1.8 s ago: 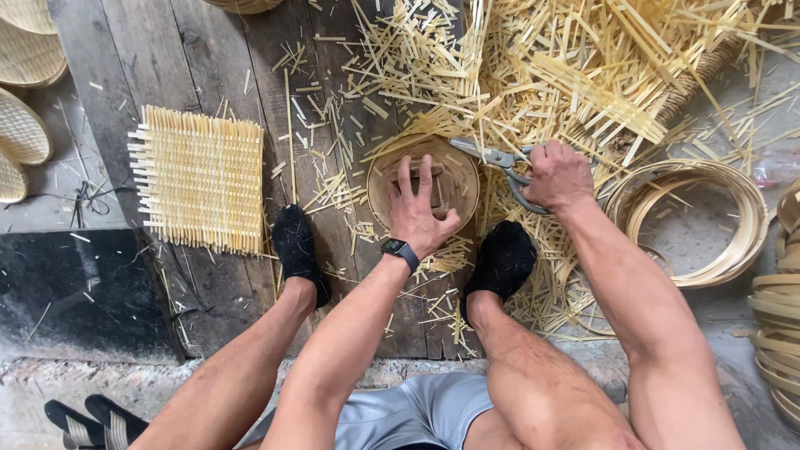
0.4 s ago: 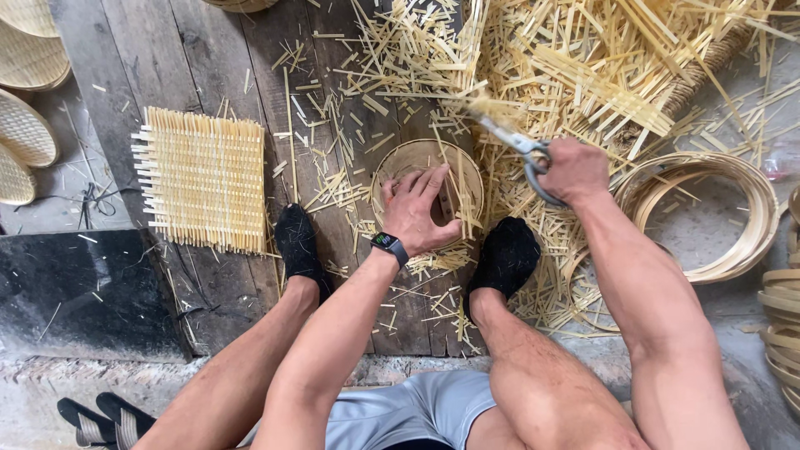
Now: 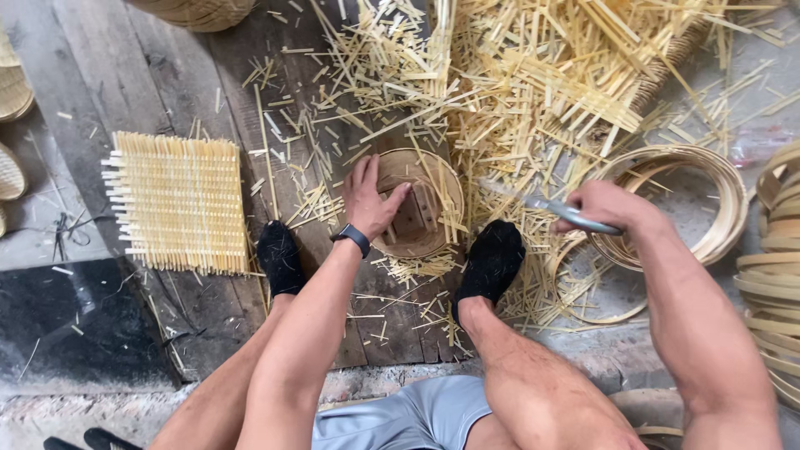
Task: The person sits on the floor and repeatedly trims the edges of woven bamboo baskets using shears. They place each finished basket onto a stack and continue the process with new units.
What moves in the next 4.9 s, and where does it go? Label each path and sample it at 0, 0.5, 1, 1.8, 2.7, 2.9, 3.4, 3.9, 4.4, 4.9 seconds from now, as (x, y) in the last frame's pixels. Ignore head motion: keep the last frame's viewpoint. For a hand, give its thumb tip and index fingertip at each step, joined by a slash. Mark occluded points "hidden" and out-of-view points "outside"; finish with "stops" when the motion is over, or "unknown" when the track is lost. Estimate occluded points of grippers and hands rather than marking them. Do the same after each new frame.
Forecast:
large metal shears: (556, 209) (621, 17) (525, 145) stops
shallow round woven bamboo basket: (409, 202) (402, 201) (402, 200) (400, 205) (407, 207) (404, 203) (407, 208) (408, 199) (407, 192) (402, 184)
bunch of bamboo offcuts: (562, 75) outside (610, 3) stops
left hand: (405, 184)/(372, 150) (398, 184)/(368, 145) (343, 73)/(288, 91) (401, 148)/(399, 147) (410, 148)/(403, 137) (359, 163)/(351, 170) (361, 195)/(354, 195) (373, 227)/(380, 227) (385, 235)/(391, 231) (387, 222)/(376, 193)
right hand: (551, 230)/(568, 224) (619, 31)/(647, 47) (514, 183)/(527, 180) (447, 190)/(451, 183) (445, 200)/(453, 197) (453, 230)/(465, 223) (457, 212)/(460, 208) (453, 214)/(450, 216) (450, 218)/(448, 209) (417, 214)/(440, 181)

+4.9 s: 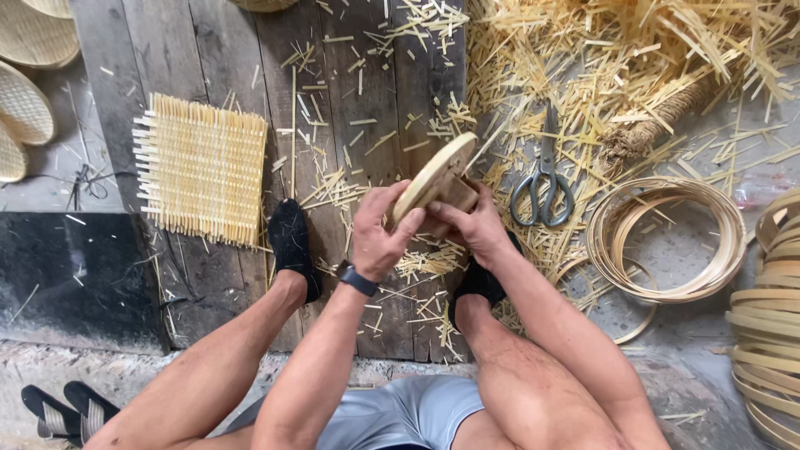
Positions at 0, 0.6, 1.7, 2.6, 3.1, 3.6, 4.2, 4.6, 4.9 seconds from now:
round wooden mold with handle block: (444, 185) (462, 205) (450, 224) (394, 182) stops
shallow round woven bamboo basket: (430, 179) (366, 166) (396, 181) outside hidden hidden hidden hidden hidden
square woven bamboo mat: (204, 170) (204, 170) (204, 170) (204, 170) (204, 170) (204, 170) (180, 167) (172, 161) (189, 164)
left hand: (412, 211)/(404, 184) (306, 147)/(327, 172) (341, 132)/(346, 133) outside outside outside (257, 193)/(222, 178) (230, 198)/(222, 183) (254, 213)/(229, 207)
right hand: (440, 210)/(463, 184) (488, 224)/(472, 200) (472, 210)/(466, 213) (482, 232)/(484, 233) (481, 229)/(483, 229) stops

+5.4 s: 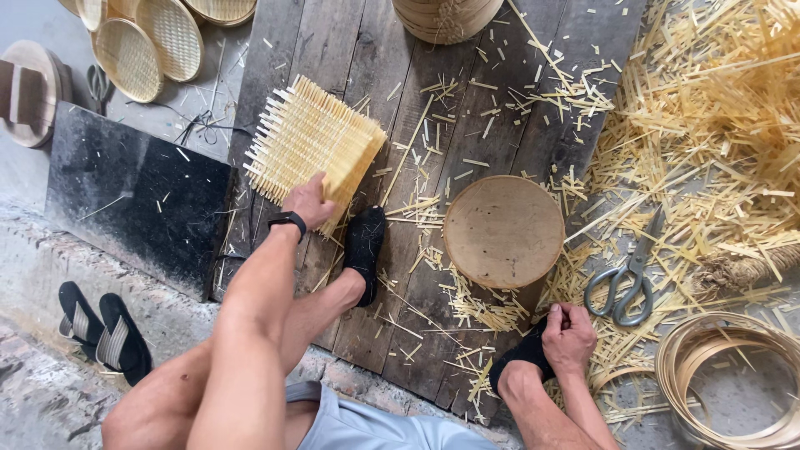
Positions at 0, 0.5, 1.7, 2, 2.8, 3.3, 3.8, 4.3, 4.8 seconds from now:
square woven bamboo mat: (315, 148) (475, 188) (513, 211) (509, 208) (534, 232) stops
thin bamboo hoop: hidden hidden hidden (782, 384) (764, 395) (765, 352) (736, 291) (685, 345) (580, 400)
thin bamboo hoop: hidden hidden hidden hidden (772, 401) outside (785, 400) hidden hidden
left hand: (329, 203)/(324, 179) (425, 224)/(444, 224) (461, 212)/(454, 200) (462, 210)/(442, 182) (681, 298)/(677, 322) (680, 331)/(690, 335) (637, 239)/(656, 243) (603, 261)/(623, 271) (591, 222)/(577, 301)
right hand: (556, 306)/(557, 308) (566, 284)/(553, 281) (674, 351)/(702, 355) (690, 372)/(700, 376) (670, 433)/(685, 437) (785, 405)/(776, 388) (717, 379)/(717, 372) (762, 378)/outside (575, 305)/(591, 294)

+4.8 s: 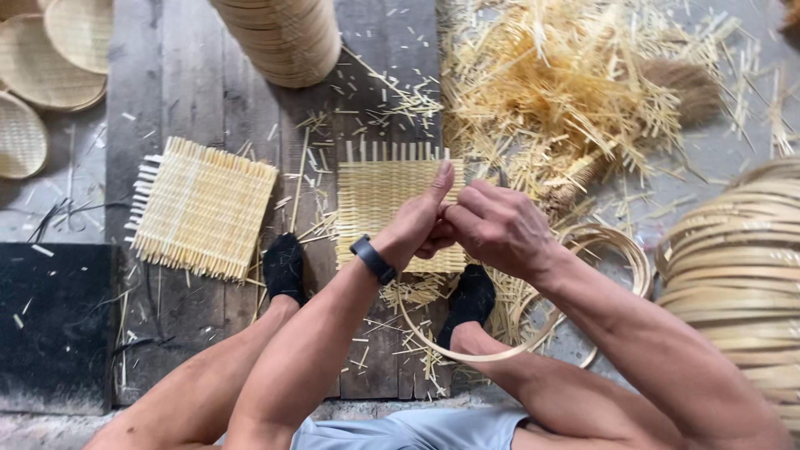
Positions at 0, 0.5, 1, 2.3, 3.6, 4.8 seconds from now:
square woven bamboo mat: (398, 210) (398, 210) (398, 210) (398, 210) (398, 210) (410, 199)
thin bamboo hoop: (475, 294) (426, 184) (435, 220) (404, 214) (399, 219) (410, 214)
left hand: (432, 163)/(447, 227) (325, 165)/(358, 171) (359, 163)/(362, 190) (355, 216)/(349, 210) (350, 221)/(344, 215) (406, 161)/(404, 169)
right hand: (445, 225)/(451, 212) (512, 157)/(488, 161) (488, 187)/(476, 173) (451, 212)/(456, 203) (446, 217)/(452, 211) (422, 171)/(420, 178)

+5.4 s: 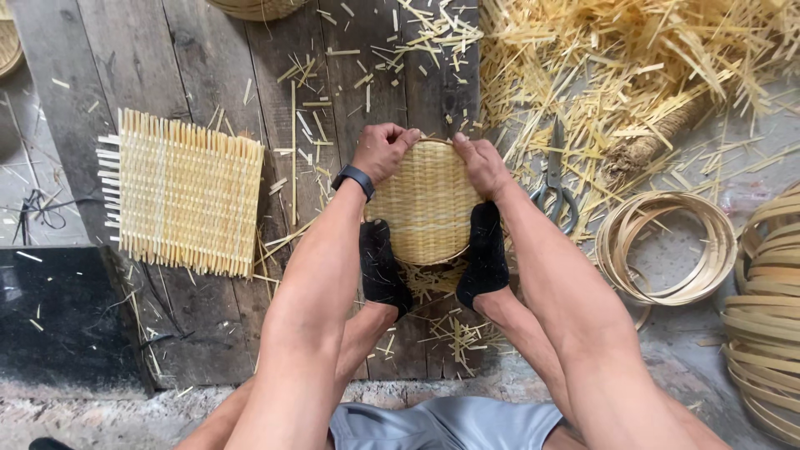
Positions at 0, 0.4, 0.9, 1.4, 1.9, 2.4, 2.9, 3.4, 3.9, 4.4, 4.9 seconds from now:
large metal shears: (554, 183) (554, 183) (554, 183) (554, 183) (537, 181) (545, 240) (484, 226) (502, 227) (498, 204) (502, 199) (507, 194)
round wooden mold with handle block: hidden hidden hidden hidden (419, 199) (422, 199) (412, 204) (424, 207) stops
square woven bamboo mat: (428, 200) (428, 207) (412, 207) (446, 166) (414, 190) (416, 192) (406, 200) (421, 204) (425, 209) stops
thin bamboo hoop: (428, 201) (428, 208) (412, 209) (453, 181) (418, 200) (422, 199) (412, 204) (424, 207) stops
left hand: (417, 136)/(409, 142) (378, 136)/(366, 128) (358, 176)/(355, 177) (433, 172)/(416, 138) (391, 254)/(399, 245) (447, 237)/(413, 173) (437, 234)/(415, 170) (451, 237)/(413, 176) (443, 241)/(427, 175) (439, 250)/(437, 181) (433, 250)/(427, 180)
right hand: (457, 135)/(452, 161) (393, 136)/(403, 144) (371, 159)/(393, 156) (660, 221)/(668, 210) (523, 222)/(547, 204) (523, 254)/(531, 255) (466, 238)/(478, 254) (500, 246)/(520, 228) (506, 219)/(526, 217) (521, 201)/(531, 200) (516, 200)/(535, 203)

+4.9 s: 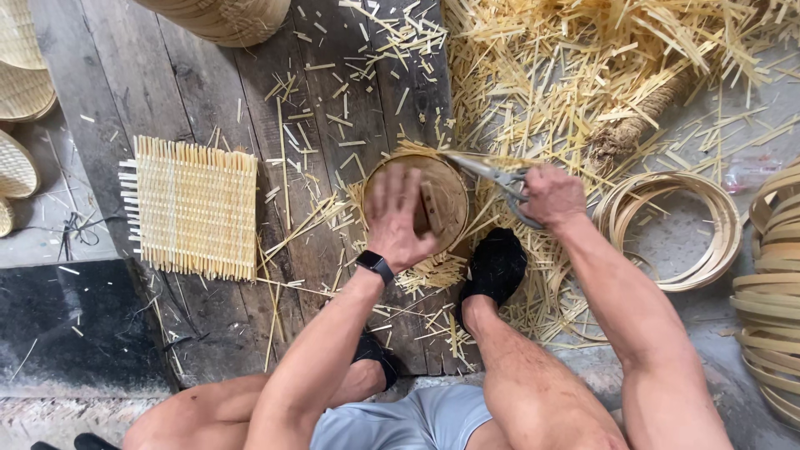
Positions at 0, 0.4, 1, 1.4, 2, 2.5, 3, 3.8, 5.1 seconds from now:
large metal shears: (504, 180) (491, 185) (502, 184) (495, 183) (501, 181) (493, 177) (487, 175) (497, 185) (541, 152)
round wooden mold with handle block: (416, 204) (427, 207) (424, 208) (425, 211) (419, 202) (414, 203) (419, 203) (419, 210) (427, 221)
square woven bamboo mat: (416, 204) (427, 207) (424, 208) (425, 211) (419, 202) (414, 203) (419, 203) (419, 210) (427, 221)
thin bamboo hoop: (416, 204) (427, 207) (424, 208) (425, 211) (419, 202) (414, 203) (419, 203) (419, 210) (427, 221)
left hand: (427, 239)/(412, 172) (449, 232)/(436, 193) (435, 241)/(420, 174) (435, 247)/(431, 178) (423, 240)/(428, 177) (448, 215)/(413, 180) (442, 230)/(434, 184) (420, 250)/(444, 217) (436, 177)/(429, 164)
right hand: (517, 185)/(538, 188) (500, 203)/(528, 186) (521, 189)/(534, 186) (519, 182)/(527, 182) (519, 185)/(534, 181) (503, 188)/(528, 182) (496, 188)/(524, 178) (507, 198)/(529, 181) (470, 205)/(473, 205)

